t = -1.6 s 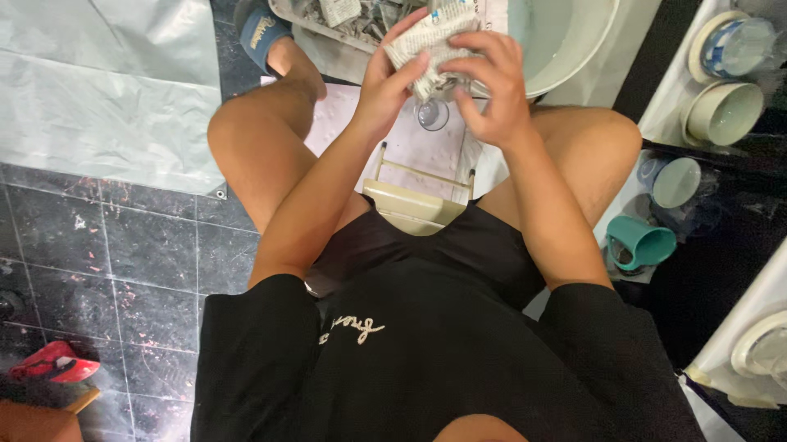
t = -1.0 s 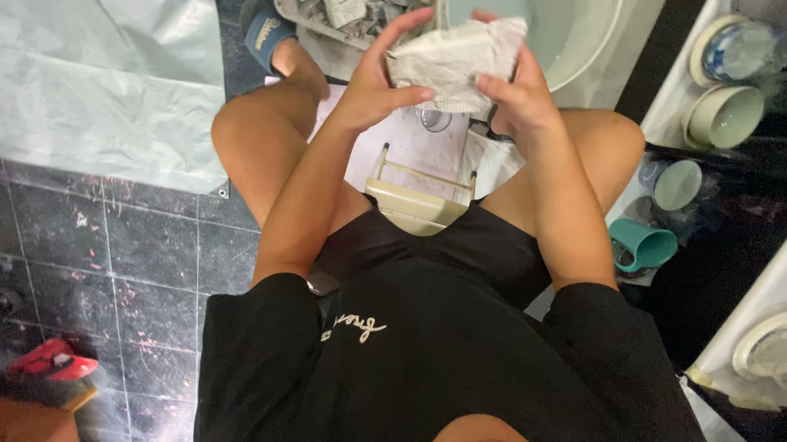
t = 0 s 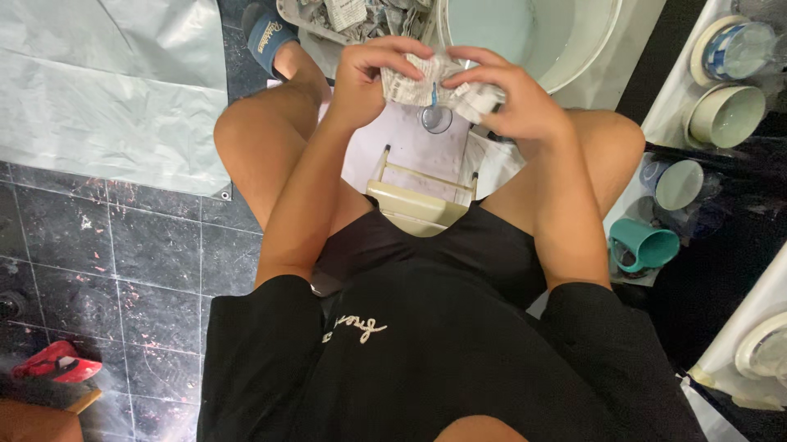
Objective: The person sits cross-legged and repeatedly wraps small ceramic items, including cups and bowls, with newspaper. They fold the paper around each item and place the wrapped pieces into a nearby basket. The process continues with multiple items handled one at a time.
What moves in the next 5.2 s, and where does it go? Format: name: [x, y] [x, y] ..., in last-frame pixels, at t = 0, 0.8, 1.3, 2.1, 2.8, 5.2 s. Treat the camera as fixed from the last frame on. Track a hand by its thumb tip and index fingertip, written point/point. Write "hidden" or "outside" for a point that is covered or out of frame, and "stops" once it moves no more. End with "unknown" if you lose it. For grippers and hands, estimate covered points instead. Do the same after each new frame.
folded newspaper sheet: [439, 86] [451, 96] [433, 91] [408, 57] outside hidden
left hand: [408, 81]/[422, 79] [459, 110]/[458, 39] [444, 88]/[437, 79] [403, 54]/[391, 59] [426, 111]/[433, 72] [511, 170]/[546, 150]
right hand: [481, 119]/[459, 90] [445, 87]/[461, 84] [443, 101]/[445, 64] [420, 54]/[426, 61] outside unknown

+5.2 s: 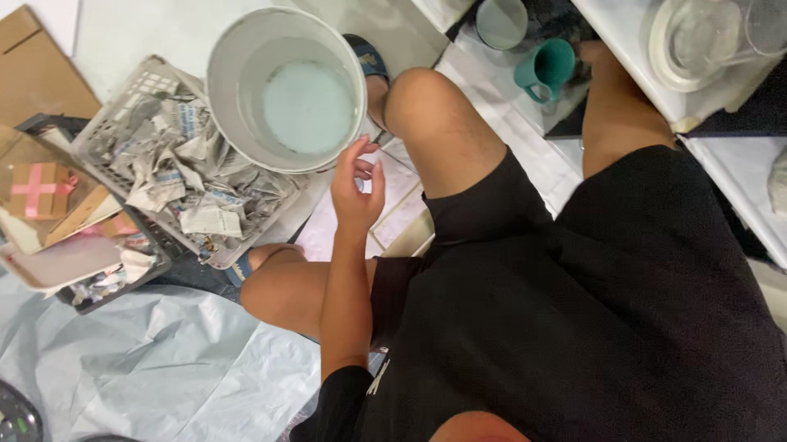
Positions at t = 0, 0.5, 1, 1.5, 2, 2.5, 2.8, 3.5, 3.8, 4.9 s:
newspaper sheet with blue headline: hidden hidden hidden [408, 162] [331, 238] [259, 256] [258, 248] [316, 194] [275, 149] [308, 129]
left hand: [378, 164]/[364, 137] [367, 156]/[357, 132] [373, 161]/[366, 137] [399, 188]/[395, 134] [301, 248]/[316, 204] [250, 281]/[257, 243] [260, 265]/[269, 233] [331, 222]/[326, 202] [290, 178]/[304, 163] [307, 162]/[313, 151]

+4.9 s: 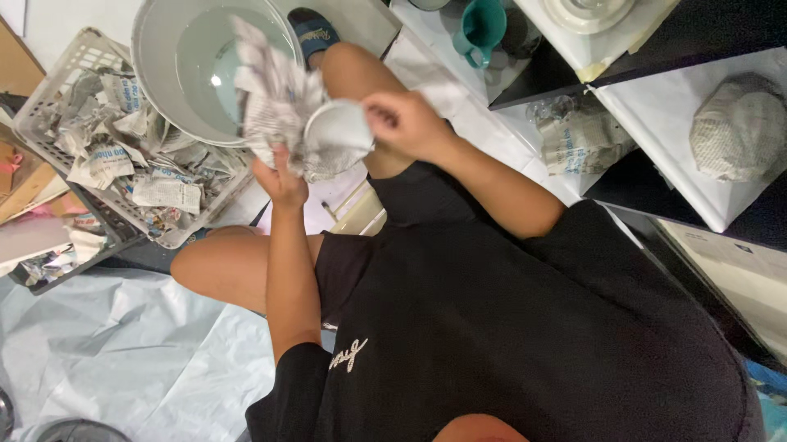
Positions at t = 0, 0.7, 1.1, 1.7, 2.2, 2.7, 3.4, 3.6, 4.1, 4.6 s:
newspaper sheet with blue headline: [280, 108] [306, 115] [311, 119] [316, 113] [292, 95] [264, 129] [246, 177] [253, 175] [246, 175] [241, 175]
white ceramic cup: [338, 133] outside outside outside outside outside stops
left hand: [280, 144]/[287, 132] [285, 141]/[298, 140] [289, 139]/[301, 136] [299, 132]/[309, 126] [286, 134]/[288, 123] [289, 176]/[253, 151] [231, 222]/[226, 218] [234, 213]/[229, 208] [229, 200]/[219, 197] [238, 199]/[229, 194]
right hand: [374, 115]/[368, 109] outside outside outside outside [281, 111]/[268, 92] [235, 128]/[232, 123] [234, 114]/[239, 114] [269, 148]/[259, 134] [229, 108]/[239, 118]

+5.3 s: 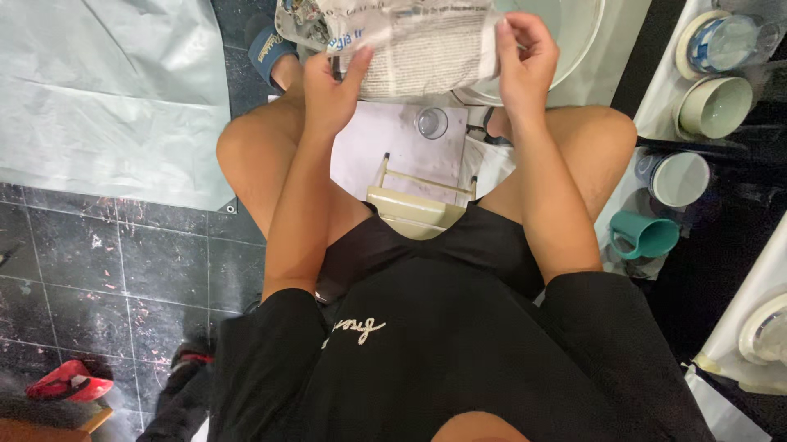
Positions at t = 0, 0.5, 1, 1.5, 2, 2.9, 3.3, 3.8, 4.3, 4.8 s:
newspaper sheet with blue headline: [416, 49] [432, 56] [417, 60] [407, 102] [397, 88] [439, 95] [402, 109] [415, 130] [428, 126] [411, 120]
left hand: [371, 57]/[372, 58] [386, 68]/[386, 59] [373, 60]/[372, 55] [346, 99]/[344, 89] [335, 71]/[343, 51] [419, 124]/[415, 106] [384, 85]/[380, 81] [420, 110]/[416, 87] [429, 105]/[426, 95] [409, 94]/[404, 70]
right hand: [500, 27]/[498, 24] [484, 38]/[486, 23] [470, 56]/[470, 45] [463, 56]/[462, 54] [455, 76]/[475, 29] [455, 119]/[454, 108] [429, 122]/[444, 73] [420, 126]/[419, 109] [439, 107]/[444, 73] [437, 113]/[441, 102]

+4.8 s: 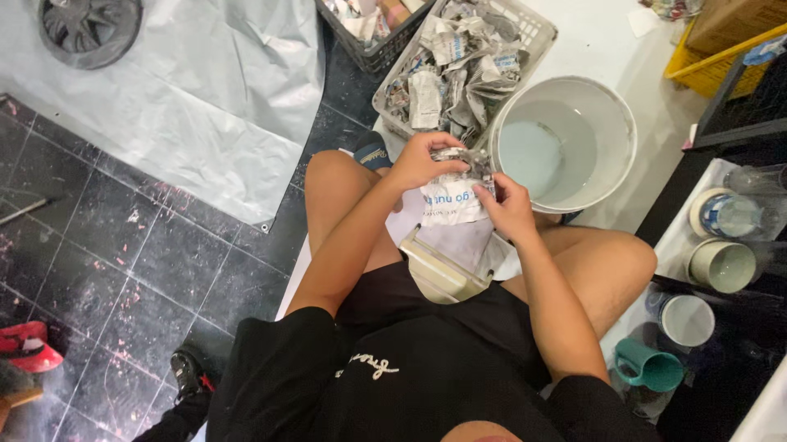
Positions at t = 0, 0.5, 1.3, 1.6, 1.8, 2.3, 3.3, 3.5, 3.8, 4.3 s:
newspaper sheet with blue headline: [457, 188] [471, 159] [465, 174] [471, 190] [456, 185] [477, 175] [468, 184] [465, 182] [474, 173] [556, 132]
left hand: [465, 166]/[465, 148] [461, 169]/[458, 159] [452, 176]/[451, 172] [446, 192]/[467, 157] [452, 190]/[459, 169] [467, 174]/[463, 161] [445, 171]/[462, 176] [448, 171]/[465, 173] [461, 170]/[464, 156] [461, 192]/[469, 171]
right hand: [478, 190]/[483, 182] [485, 170]/[495, 153] [509, 175]/[489, 173] [476, 182]/[486, 155] [463, 186]/[470, 156] [482, 178]/[483, 169] [495, 176]/[483, 161] [472, 182]/[472, 165] [475, 178]/[478, 170] [571, 153]/[576, 132]

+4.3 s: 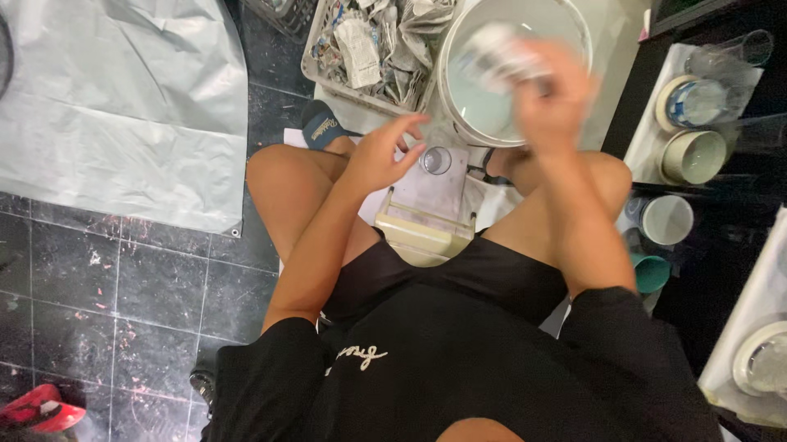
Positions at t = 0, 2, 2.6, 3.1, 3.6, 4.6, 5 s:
crumpled newspaper wrapper with small print: hidden hidden outside [600, 293] [488, 170] [500, 167] [503, 154]
left hand: [418, 150]/[421, 125] [554, 384]/[569, 408] [548, 364]/[563, 379] [534, 270]/[553, 253] [456, 171]/[452, 179] [467, 165]/[470, 134] [467, 138]/[469, 120]

